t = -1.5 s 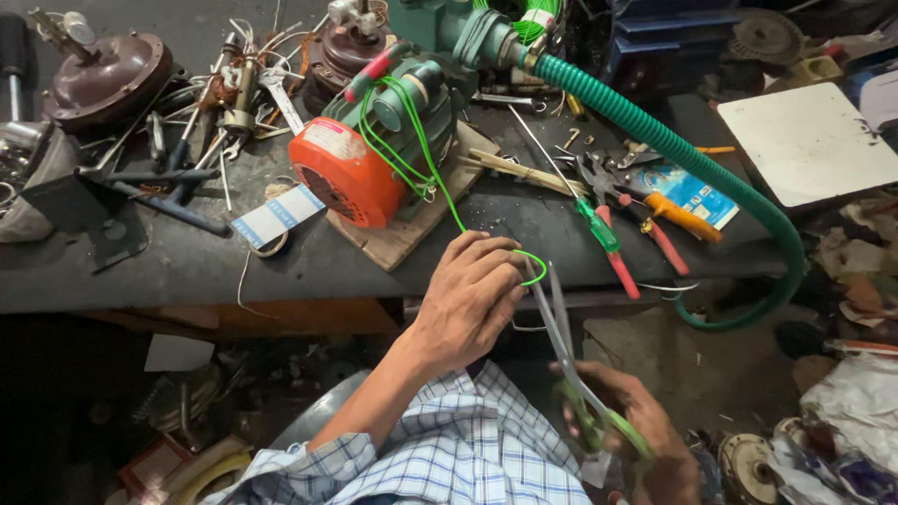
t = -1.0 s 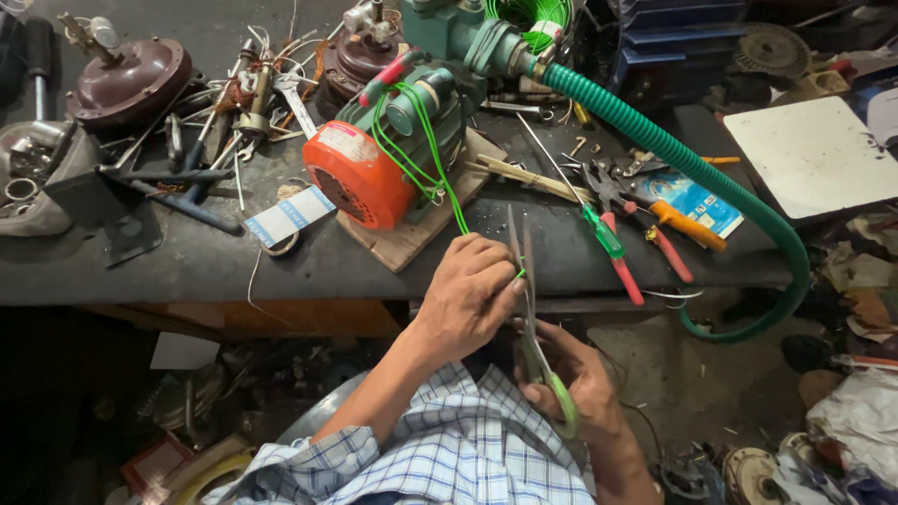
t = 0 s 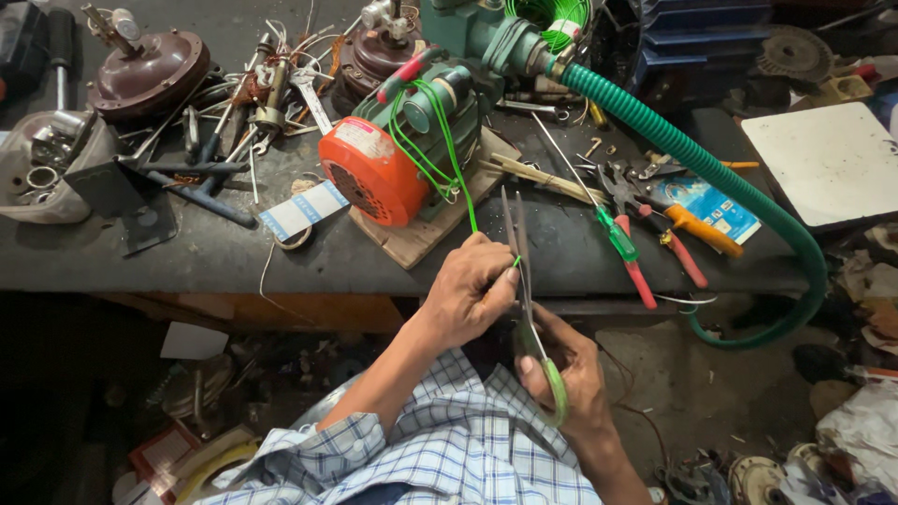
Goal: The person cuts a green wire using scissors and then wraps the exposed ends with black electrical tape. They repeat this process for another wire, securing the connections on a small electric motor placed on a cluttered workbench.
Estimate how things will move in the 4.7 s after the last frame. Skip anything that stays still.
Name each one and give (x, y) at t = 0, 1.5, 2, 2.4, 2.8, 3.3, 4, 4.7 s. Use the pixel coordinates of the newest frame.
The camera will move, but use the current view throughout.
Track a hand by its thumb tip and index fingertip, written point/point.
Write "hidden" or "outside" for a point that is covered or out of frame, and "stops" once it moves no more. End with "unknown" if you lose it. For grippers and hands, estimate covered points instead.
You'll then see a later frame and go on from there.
green-handled scissors: (529, 320) (549, 313) (551, 300) (551, 287) (550, 280) (557, 279) (568, 310) (599, 188)
long green wire: (463, 187) (459, 182) (461, 182) (465, 181) (462, 178) (463, 174) (470, 179) (480, 178)
left hand: (514, 275)/(500, 287) (515, 265)/(520, 264) (515, 267)/(526, 262) (512, 268)/(523, 262) (514, 266)/(525, 256) (511, 251)/(515, 245) (519, 254)/(522, 251) (541, 259)/(538, 217)
right hand: (520, 360)/(521, 305) (521, 353)/(548, 295) (536, 329)/(555, 283) (539, 321)/(552, 271) (544, 315)/(556, 264) (580, 303)/(566, 258) (554, 343)/(548, 285) (550, 245)/(565, 193)

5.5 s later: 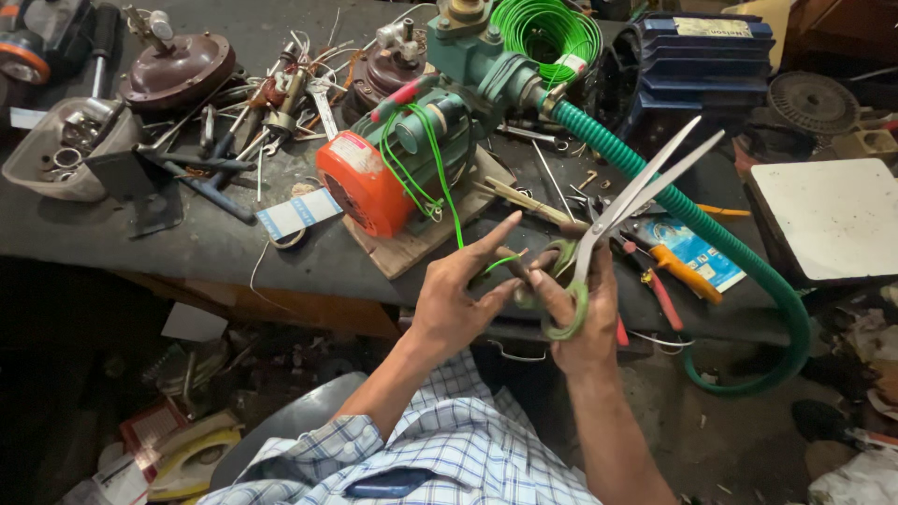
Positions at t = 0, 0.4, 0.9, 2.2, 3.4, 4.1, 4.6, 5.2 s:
green-handled scissors: (592, 236) (587, 253) (511, 279) (503, 261) (640, 177) (559, 226) (565, 233) (565, 233)
long green wire: (449, 203) (444, 188) (438, 186) (434, 181) (517, 161) (501, 163) stops
left hand: (518, 290)/(513, 211) (503, 272)/(468, 180) (462, 254)/(438, 170) (445, 247)/(401, 177) (637, 235)/(695, 192) (432, 276)/(415, 236) (436, 287)/(420, 236) (435, 278)/(436, 253)
right hand: (536, 277)/(565, 229) (538, 295)/(559, 249) (501, 308)/(513, 259) (496, 290)/(508, 234) (607, 274)/(646, 216) (561, 247)/(564, 206) (438, 225)/(427, 204) (437, 222)/(432, 198)

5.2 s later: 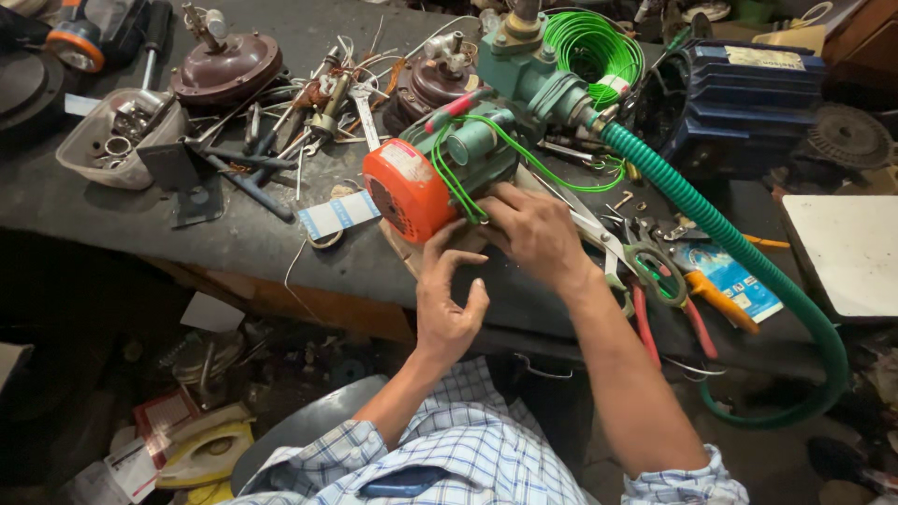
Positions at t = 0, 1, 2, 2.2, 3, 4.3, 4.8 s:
short green wire: (457, 187) (462, 186) (475, 178) (477, 180) (466, 183) stops
left hand: (479, 285)/(481, 260) (487, 290)/(485, 265) (490, 276)/(492, 233) (481, 275)/(485, 239) (506, 289)/(512, 245) (520, 287)/(518, 236) (510, 292)/(511, 248)
right hand: (482, 229)/(480, 205) (484, 223)/(484, 195) (500, 207)/(525, 165) (502, 206)/(524, 171) (502, 222)/(530, 157) (495, 205)/(527, 156) (498, 226)/(511, 161)

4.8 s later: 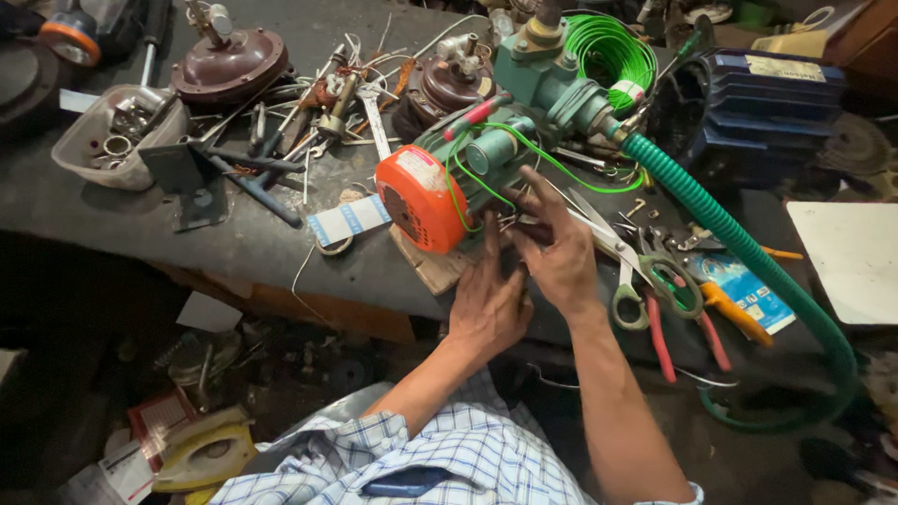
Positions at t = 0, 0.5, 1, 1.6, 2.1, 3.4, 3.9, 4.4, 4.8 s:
left hand: (522, 299)/(525, 255) (523, 300)/(526, 258) (521, 299)/(527, 260) (508, 252)/(500, 212) (496, 227)/(482, 202) (510, 279)/(468, 205) (479, 264)/(462, 180) (473, 228)/(463, 166) (500, 253)/(479, 207)
right hand: (514, 234)/(530, 168) (522, 220)/(519, 176) (514, 220)/(519, 165) (511, 208)/(514, 174) (508, 214)/(508, 179) (512, 218)/(526, 159) (505, 221)/(525, 156) (505, 222)/(520, 161) (501, 218)/(510, 179)

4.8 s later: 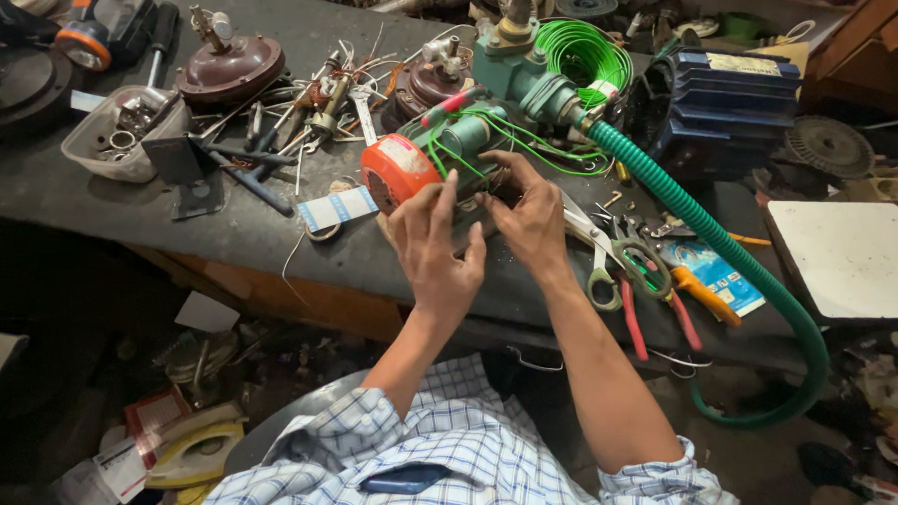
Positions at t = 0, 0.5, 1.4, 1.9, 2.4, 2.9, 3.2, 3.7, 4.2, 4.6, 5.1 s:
black electrical tape roll: (323, 229) (323, 229) (323, 229) (323, 229) (323, 229) (323, 229) (323, 229) (323, 229) (323, 229) (329, 226) (293, 231)
left hand: (474, 227)/(451, 178) (476, 203)/(462, 170) (472, 204)/(453, 166) (474, 201)/(453, 162) (474, 203)/(453, 168) (478, 204)/(456, 167) (477, 204)/(457, 168) (476, 202)/(463, 175) (413, 246)/(398, 215) (352, 224)/(301, 175) (317, 228)/(254, 174)
right hand: (477, 196)/(485, 157) (481, 191)/(483, 176) (474, 187)/(479, 170) (478, 180)/(481, 157) (495, 171)/(489, 149) (495, 168)/(512, 155) (484, 190)/(511, 154) (499, 212)/(542, 152) (498, 264)/(507, 233) (499, 263)/(503, 240) (504, 262)/(507, 244)

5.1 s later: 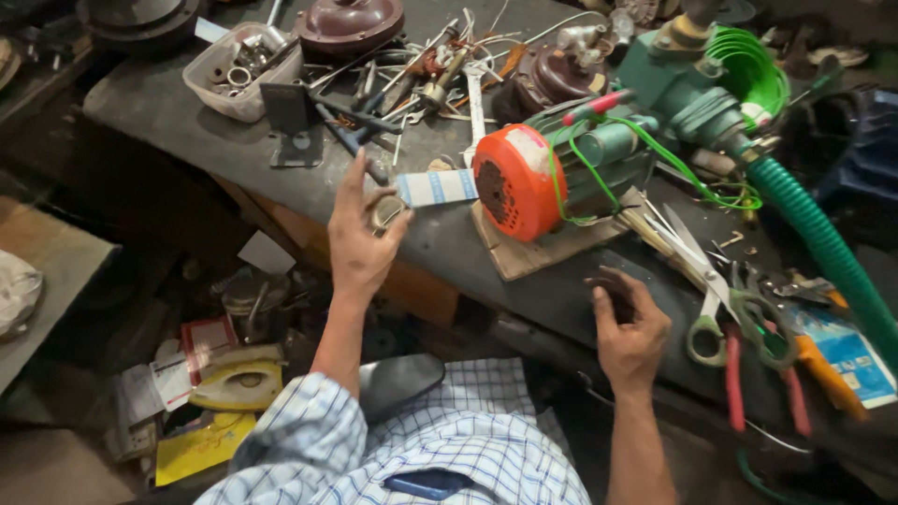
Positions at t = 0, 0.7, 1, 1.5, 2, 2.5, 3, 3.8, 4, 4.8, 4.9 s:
black electrical tape roll: (386, 212) (509, 315) (511, 315) (504, 315) (506, 316) (514, 319) (521, 328) (521, 341) (523, 351) (515, 360) (517, 360)
left hand: (411, 214)/(361, 147) (514, 344)/(519, 245) (518, 341)/(522, 247) (512, 340)/(516, 248) (514, 339)/(520, 252) (527, 346)/(528, 257) (534, 350)/(546, 265) (543, 359)/(554, 299) (540, 369)/(562, 295) (534, 382)/(561, 311) (532, 379)/(558, 308)
right hand: (599, 289)/(605, 270) (528, 342)/(539, 314) (545, 321)/(540, 308) (533, 330)/(533, 315) (531, 327)/(539, 319) (537, 331)/(543, 323) (549, 331)/(551, 327) (553, 353)/(576, 318) (560, 359)/(587, 315) (588, 384)/(615, 344) (589, 385)/(620, 343)

